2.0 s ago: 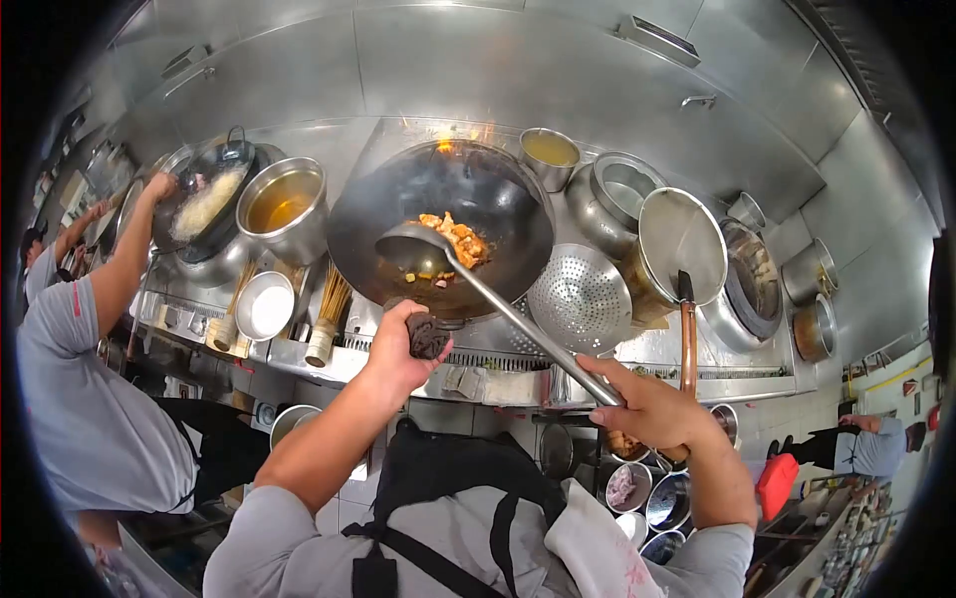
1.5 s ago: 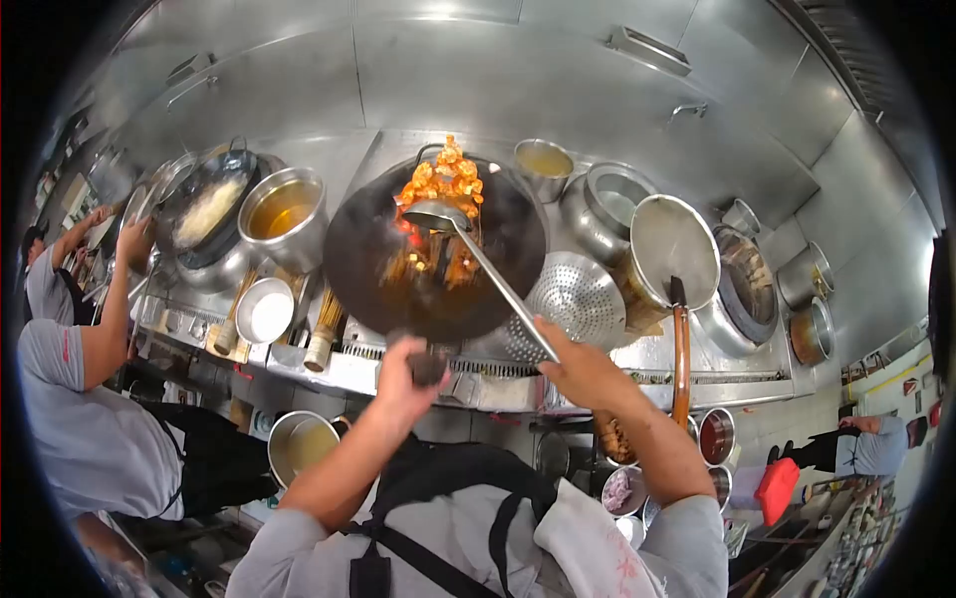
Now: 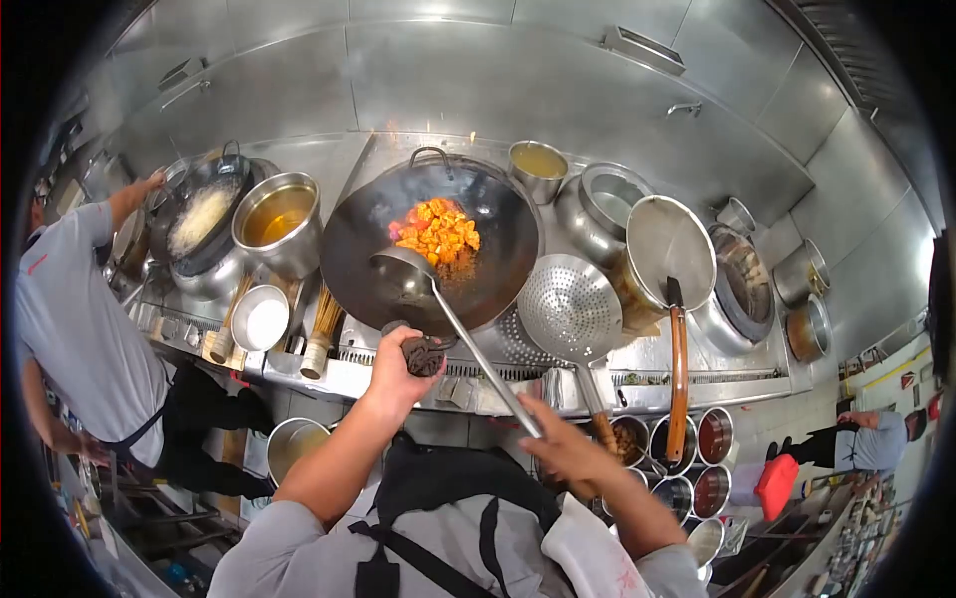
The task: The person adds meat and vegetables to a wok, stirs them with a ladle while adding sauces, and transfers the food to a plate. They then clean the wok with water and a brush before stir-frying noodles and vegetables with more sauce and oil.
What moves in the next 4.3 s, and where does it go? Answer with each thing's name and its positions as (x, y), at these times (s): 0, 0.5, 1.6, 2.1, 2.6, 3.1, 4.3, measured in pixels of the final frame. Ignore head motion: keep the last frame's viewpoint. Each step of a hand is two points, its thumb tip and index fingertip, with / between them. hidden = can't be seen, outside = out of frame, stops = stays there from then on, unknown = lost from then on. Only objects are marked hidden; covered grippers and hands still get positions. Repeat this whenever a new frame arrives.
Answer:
black wok: (430, 247) (438, 251) (439, 249) (454, 252) (439, 259) (437, 236) (436, 240)
long steel ladle with wooden grip: (466, 338) (482, 279) (486, 268) (493, 274) (486, 267) (492, 282) (563, 273)
dark folded cloth: (420, 354) (423, 365) (415, 375) (432, 377) (419, 390) (431, 335) (429, 368)
stir-fried meat and vegetables: (436, 232) (453, 192) (456, 193) (468, 198) (447, 190) (446, 219) (442, 191)
left hand: (417, 320)/(421, 320) (417, 338)/(417, 334) (415, 343)/(420, 338) (425, 344)/(429, 337) (422, 348)/(421, 347) (422, 320)/(423, 320) (436, 353)/(430, 346)
right hand: (523, 439)/(526, 394) (517, 366)/(519, 317) (535, 355)/(528, 309) (541, 362)/(530, 315) (534, 353)/(527, 307) (540, 355)/(533, 310) (574, 350)/(582, 314)

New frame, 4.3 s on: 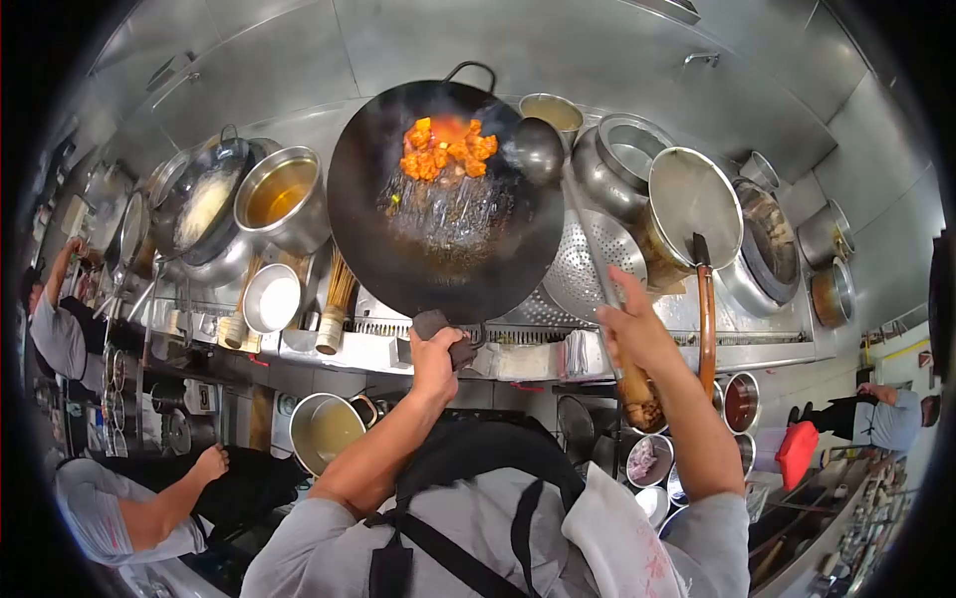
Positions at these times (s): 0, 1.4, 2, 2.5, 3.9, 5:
black wok: (445, 202) (438, 239) (661, 450) outside outside outside
long steel ladle with wooden grip: (584, 232) (446, 330) outside outside outside outside
dark folded cloth: (445, 338) (386, 371) (483, 515) outside outside outside
stir-fried meat and vegetables: (447, 149) (407, 247) (701, 495) outside outside outside
left hand: (451, 322)/(445, 314) (387, 351)/(398, 349) (506, 501)/(517, 492) outside outside outside
right hand: (598, 315)/(606, 275) (472, 411)/(465, 392) outside outside outside outside

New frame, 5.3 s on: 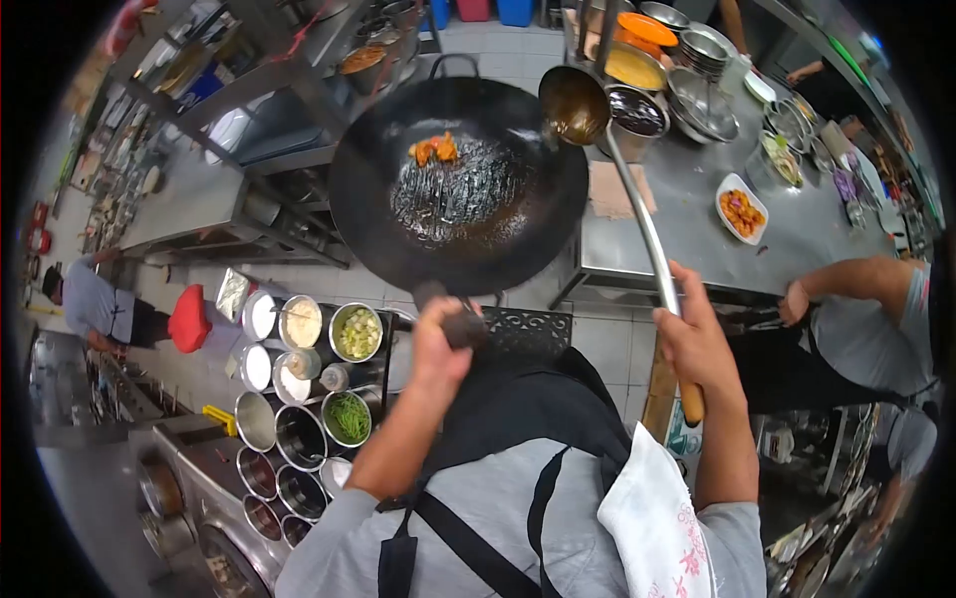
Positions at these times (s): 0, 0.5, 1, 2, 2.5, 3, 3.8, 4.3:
black wok: (459, 187) (462, 241) (477, 257) (465, 215) (470, 223) (317, 322) outside outside
long steel ladle with wooden grip: (639, 209) (503, 285) (763, 281) (771, 285) (742, 276) (476, 203) outside outside
dark folded cloth: (460, 324) (449, 331) (444, 339) (429, 306) (433, 315) (397, 447) outside outside
left hand: (454, 303)/(450, 298) (439, 305)/(442, 309) (439, 313)/(443, 316) (422, 277)/(428, 281) (429, 286)/(433, 292) (370, 434)/(379, 425) outside outside
right hand: (654, 314)/(659, 271) (548, 334)/(534, 310) (739, 349)/(757, 322) (734, 350)/(759, 325) (682, 356)/(702, 335) (558, 330)/(541, 291) (420, 557)/(380, 561) outside

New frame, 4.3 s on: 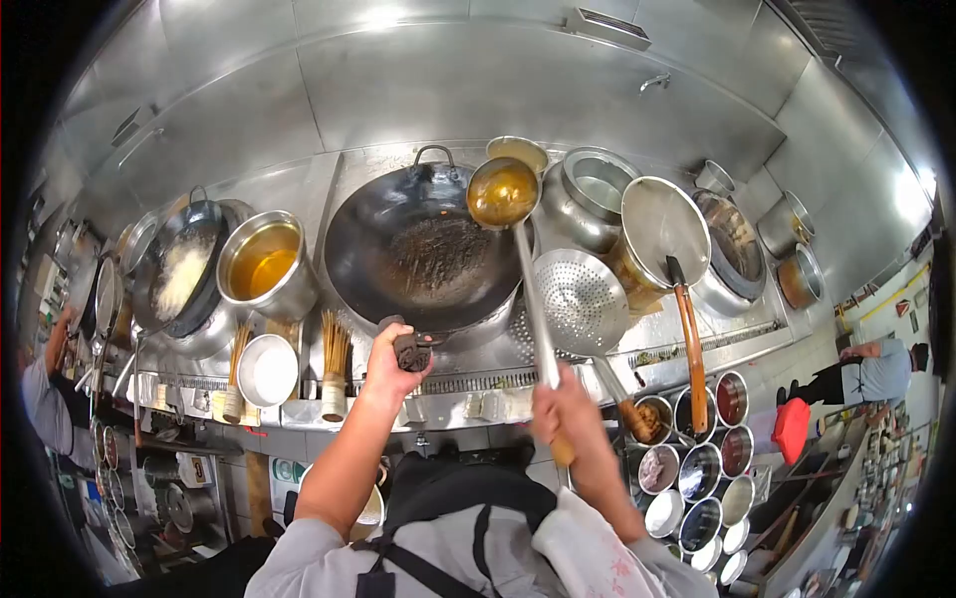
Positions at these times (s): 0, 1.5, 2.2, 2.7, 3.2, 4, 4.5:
long steel ladle with wooden grip: (532, 296) (560, 276) (603, 187) (584, 237) (576, 235) (625, 188) (484, 316)
dark folded cloth: (411, 351) (466, 353) (473, 347) (475, 348) (475, 348) (477, 344) (449, 323)
left hand: (408, 326)/(410, 328) (467, 374)/(466, 319) (478, 368)/(471, 313) (480, 367)/(474, 315) (481, 368)/(470, 315) (482, 366)/(473, 313) (436, 311)/(459, 288)
right hand: (548, 376)/(543, 358) (600, 335)/(571, 313) (599, 191)/(601, 192) (615, 276)/(597, 263) (579, 292)/(585, 269) (634, 209)/(641, 219) (522, 341)/(492, 344)

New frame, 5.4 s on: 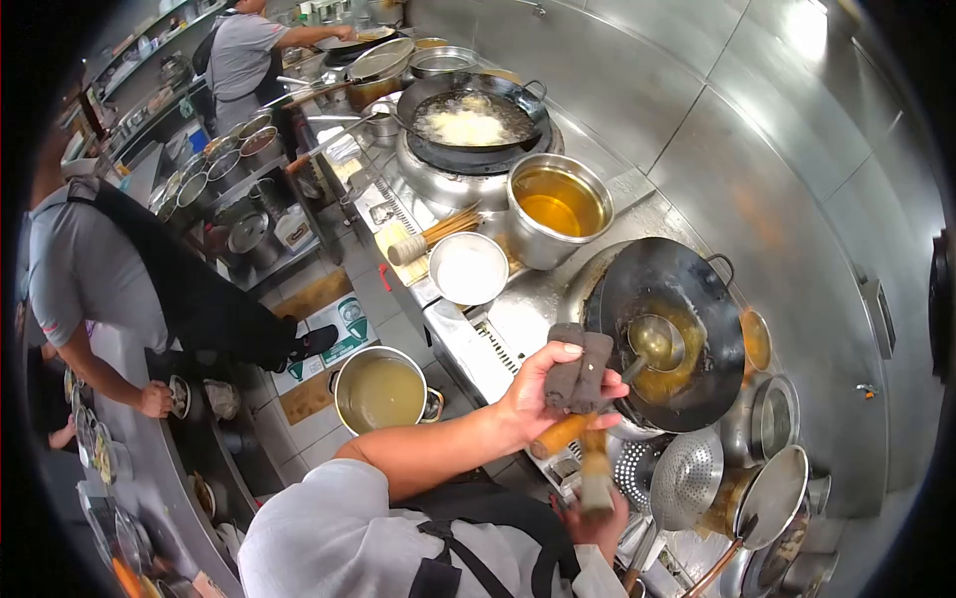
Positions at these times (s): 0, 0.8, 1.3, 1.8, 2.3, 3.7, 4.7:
long steel ladle with wooden grip: (615, 386) (636, 403) (644, 391) (640, 387) (616, 384) (654, 527) (654, 527)
dark folded cloth: (577, 368) (608, 404) (617, 431) (617, 432) (602, 437) (642, 442) (641, 442)
bamboo wok brush: (595, 471) (659, 348) (683, 359) (670, 363) (687, 368) (742, 487) (676, 312)
left hand: (573, 351)/(609, 356) (615, 390)/(628, 395) (632, 440)/(642, 399) (626, 449)/(642, 403) (581, 459)/(610, 423) (631, 460)/(670, 425) (626, 457)/(662, 421)
right hand: (611, 487)/(595, 478) (681, 369)/(686, 354) (690, 387)/(700, 368) (681, 396)/(692, 379) (706, 381)/(714, 370) (727, 533)/(745, 516) (689, 323)/(693, 324)

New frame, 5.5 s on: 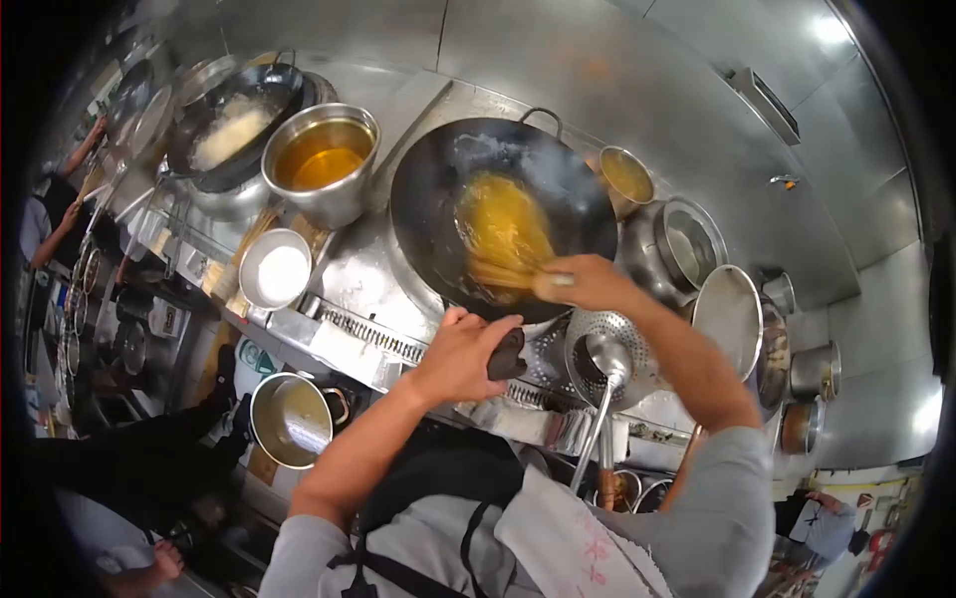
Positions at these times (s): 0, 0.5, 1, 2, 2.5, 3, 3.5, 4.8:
bamboo wok brush: (520, 278) (475, 222) (483, 178) (563, 231) (520, 148) (529, 202) (501, 177) (587, 207)
right hand: (540, 280)/(532, 266) (498, 218)/(493, 203) (512, 194)/(514, 196) (576, 247)/(569, 233) (535, 177)/(537, 171) (536, 203)/(542, 196) (514, 195)/(524, 189) (596, 229)/(595, 221)

